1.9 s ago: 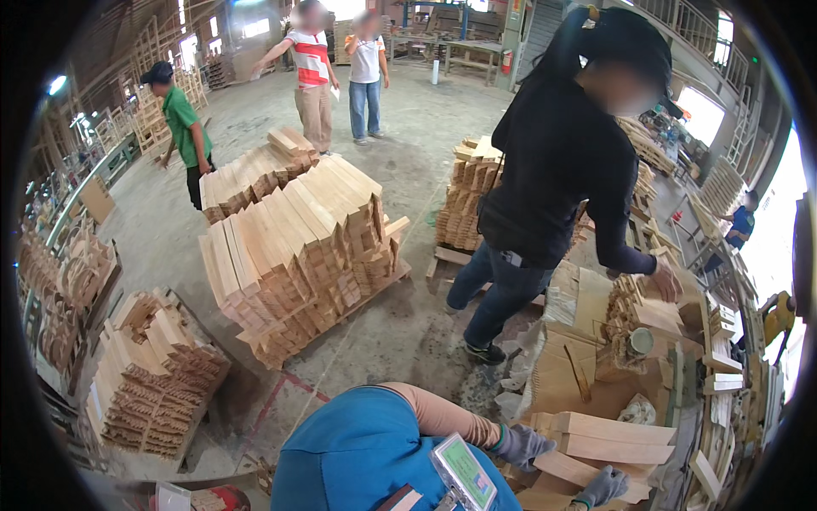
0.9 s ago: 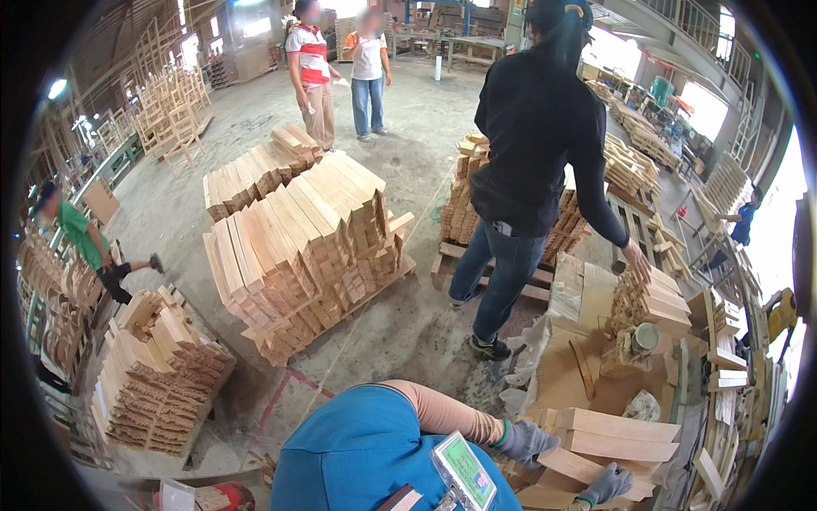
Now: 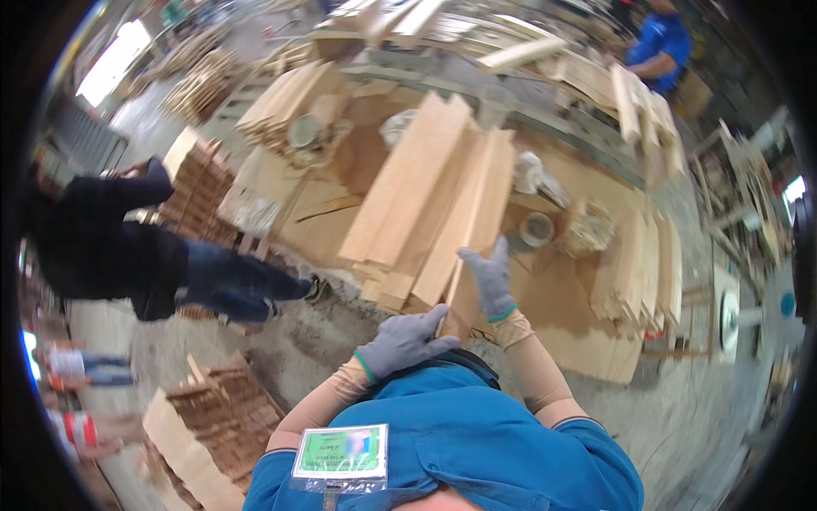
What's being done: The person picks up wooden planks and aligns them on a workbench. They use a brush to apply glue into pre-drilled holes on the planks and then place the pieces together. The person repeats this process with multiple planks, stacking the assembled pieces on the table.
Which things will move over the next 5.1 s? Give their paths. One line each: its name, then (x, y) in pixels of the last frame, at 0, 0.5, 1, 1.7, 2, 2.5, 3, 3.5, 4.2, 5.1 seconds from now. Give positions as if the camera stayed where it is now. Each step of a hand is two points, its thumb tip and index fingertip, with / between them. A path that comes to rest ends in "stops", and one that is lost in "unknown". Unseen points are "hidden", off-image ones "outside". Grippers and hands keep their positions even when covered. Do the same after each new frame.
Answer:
light angle-cut wooden plank: (393, 176) (393, 176) (407, 156) (401, 174) (406, 177) (404, 176) (404, 176) (399, 174) (401, 172) hidden
light angle-cut wooden plank: (419, 181) (419, 181) (428, 171) (421, 206) (422, 206) (407, 209) (432, 180) (423, 182) (426, 177) hidden
light angle-cut wooden plank: (485, 224) (490, 233) (490, 235) (489, 219) (491, 215) (501, 209) (493, 218) (481, 224) (481, 224) hidden
left hand: (453, 349)/(443, 311) (409, 247)/(387, 201) (401, 231)/(375, 185) (410, 254)/(403, 233) (410, 257)/(395, 230) (373, 229)/(412, 247) (433, 270)/(424, 241) (418, 266)/(400, 235) (420, 296)/(392, 265) (353, 440)/(315, 437)
right hand: (462, 248)/(493, 232) (473, 250)/(499, 238) (487, 247)/(502, 240) (477, 239)/(490, 223) (487, 248)/(496, 235) (469, 235)/(472, 221) (483, 226)/(501, 214) (477, 236)/(501, 225) (500, 208)/(514, 202) (384, 262)/(380, 238)

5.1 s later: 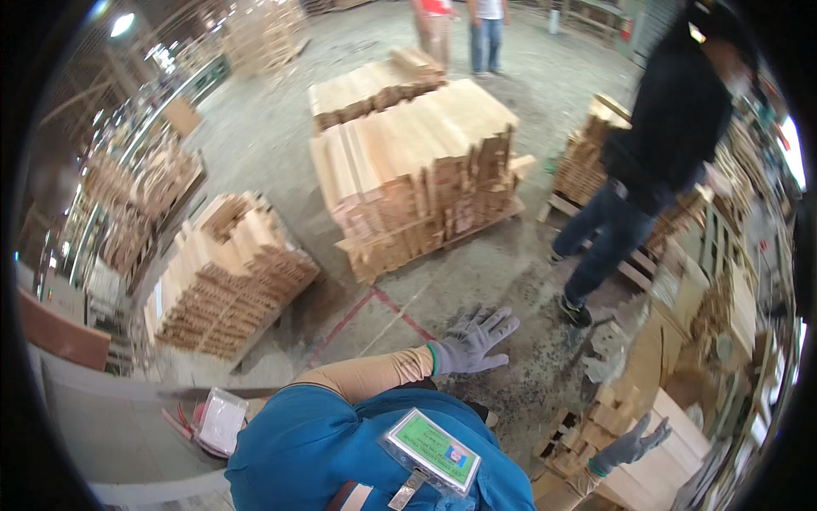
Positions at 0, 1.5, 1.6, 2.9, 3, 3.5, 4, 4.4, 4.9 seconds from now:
light angle-cut wooden plank: hidden (341, 174) (341, 171) (343, 183) (335, 183) (339, 182) (330, 194) (323, 190) (328, 104)
light wooden plank with drilled ends: hidden (355, 162) (362, 159) (354, 180) stops
left hand: (504, 359)/(513, 320) (344, 200)/(348, 205) (334, 203)/(348, 200) (351, 195)/(332, 200) (345, 203)/(322, 200) (340, 215)/(326, 204) (331, 215)/(314, 217) (336, 228)/(322, 235) (331, 113)/(326, 121)
right hand: (645, 418)/(662, 418) (369, 195)/(375, 196) (389, 185)/(383, 191) (383, 184)/(400, 162) (391, 182)/(405, 160) (401, 187)/(408, 169) (396, 183)/(401, 171) (383, 178)/(387, 163) (385, 185)/(386, 171)

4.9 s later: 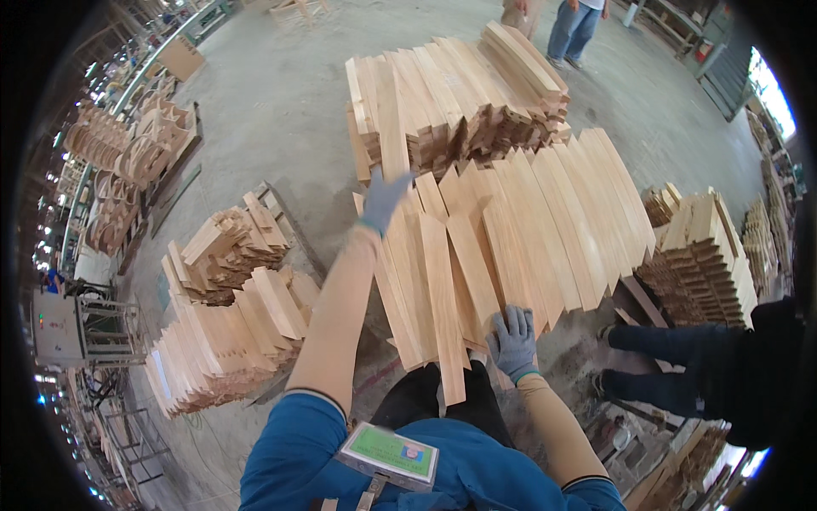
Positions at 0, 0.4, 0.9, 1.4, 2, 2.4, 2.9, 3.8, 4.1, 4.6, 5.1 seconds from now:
light angle-cut wooden plank: (392, 121) (407, 98) (407, 98) (407, 98) hidden hidden hidden hidden hidden hidden hidden
light wooden plank with drilled ends: (442, 307) (442, 307) (421, 310) (438, 325) (519, 335) (576, 341) (637, 501) outside outside outside outside
light wooden plank with drilled ends: (475, 278) (476, 280) (482, 307) (508, 271) (541, 337) (599, 359) outside outside outside outside outside
left hand: (411, 174)/(396, 174) (458, 305)/(424, 265) (421, 340)/(405, 300) (421, 329)/(452, 314) (531, 359)/(521, 331) (546, 418)/(563, 362) outside/(612, 481) outside outside outside outside
right hand: (491, 336)/(497, 317) (487, 334)/(505, 315) (484, 374)/(508, 349) (500, 331)/(527, 295) (544, 368)/(538, 339) (585, 429)/(602, 383) outside outside outside outside outside

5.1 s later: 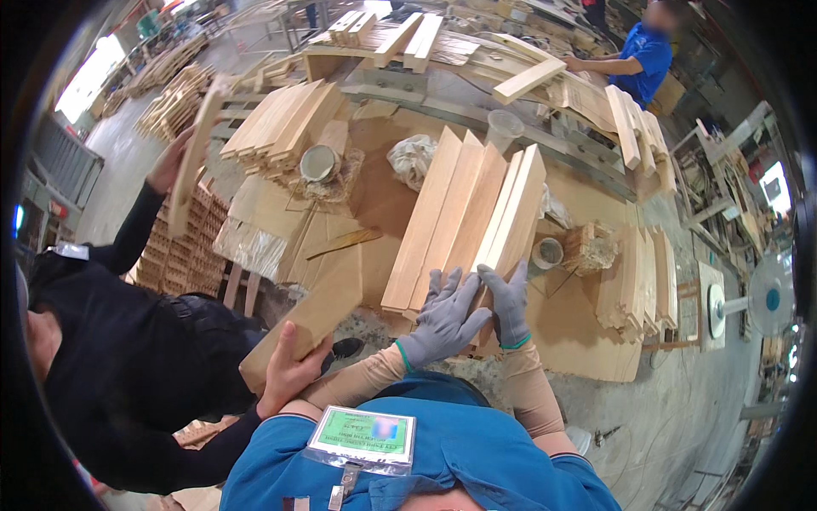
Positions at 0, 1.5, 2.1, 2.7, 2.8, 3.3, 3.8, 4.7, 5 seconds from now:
light wooden plank with drilled ends: (495, 236) (486, 250) (488, 250) (489, 250) (492, 250) (494, 256) (484, 269) stops
light wooden plank with drilled ends: (514, 236) (515, 254) (518, 247) (514, 254) (518, 257) (516, 258) (511, 275) stops
right hand: (484, 266)/(500, 259) (500, 284)/(527, 263) (497, 280)/(524, 261) (491, 274)/(517, 254) (492, 272)/(518, 252) (486, 261)/(511, 242) (499, 288)/(514, 261) outside/(333, 505) outside/(328, 508)

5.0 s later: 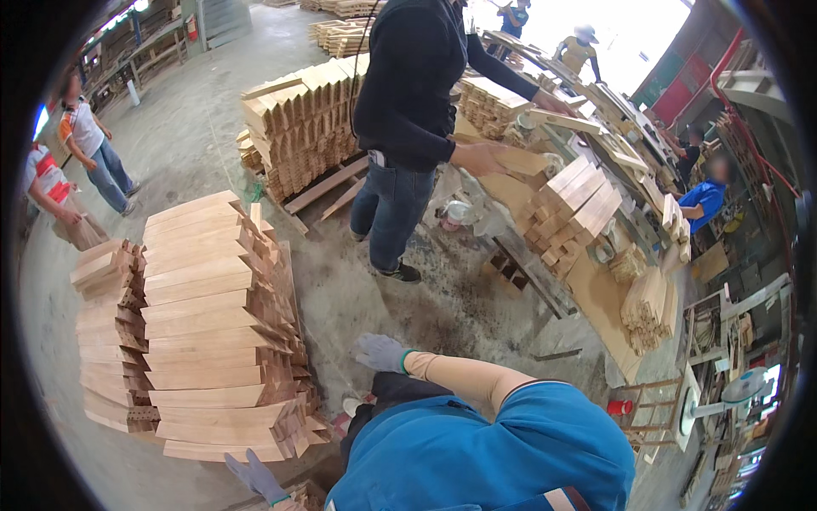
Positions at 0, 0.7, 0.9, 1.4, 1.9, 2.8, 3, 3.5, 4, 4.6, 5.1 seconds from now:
bundle of light wooden planks: hidden (221, 434) (221, 434) (221, 434) (222, 441) (222, 448) (219, 452) (220, 472) (178, 430) (471, 221) (595, 189)
left hand: (246, 452)/(223, 453) (250, 428)/(227, 440) (271, 456)/(252, 473) (273, 489)/(262, 504) (233, 458)/(246, 457) (230, 459)/(239, 449) (224, 466)/(234, 451) (232, 489)/(238, 467) (254, 445)/(241, 422) (483, 298)/(476, 274) (572, 183)/(571, 191)
right hand: (357, 358)/(355, 345) (337, 314)/(332, 305) (331, 319)/(327, 313) (289, 367)/(289, 366) (291, 428)/(289, 417) (251, 443)/(259, 431) (257, 452)/(258, 433) (254, 483)/(242, 449) (308, 445)/(253, 412) (522, 319)/(539, 266) (594, 231)/(590, 226)

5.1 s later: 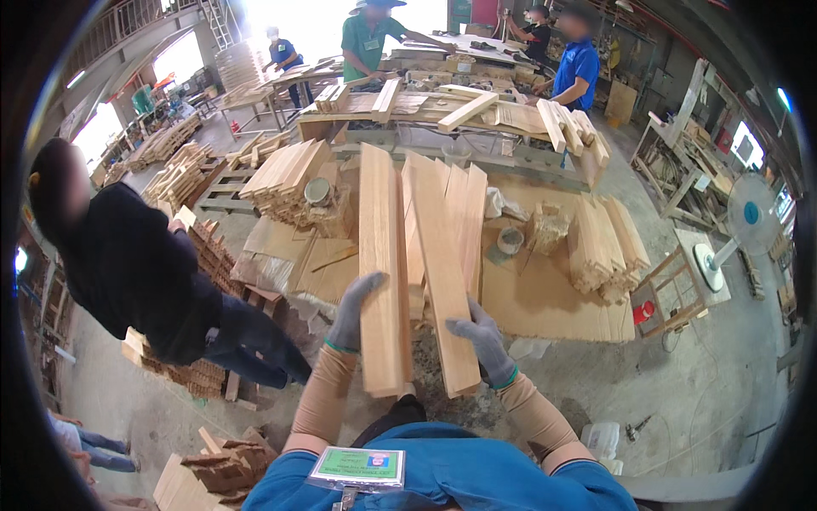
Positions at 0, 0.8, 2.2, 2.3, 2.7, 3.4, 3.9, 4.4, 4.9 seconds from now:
bundle of light wooden planks: (411, 268) (426, 206) (439, 220) (433, 218) (438, 219) (430, 225) (435, 223) (419, 224) (419, 224)
left hand: (380, 280)/(392, 280) (423, 224)/(426, 210) (396, 229)/(382, 217) (405, 227)/(384, 211) (426, 245)/(416, 221) (385, 211)/(390, 213) (351, 255)/(355, 254) (367, 305)/(349, 310) (444, 306)/(390, 300)
right hand: (451, 322)/(450, 297) (445, 225)/(460, 220) (473, 224)/(471, 226) (466, 225)/(476, 222) (438, 239)/(473, 212) (454, 256)/(475, 239) (519, 244)/(523, 235) (593, 244)/(593, 237) (581, 234)/(590, 219)

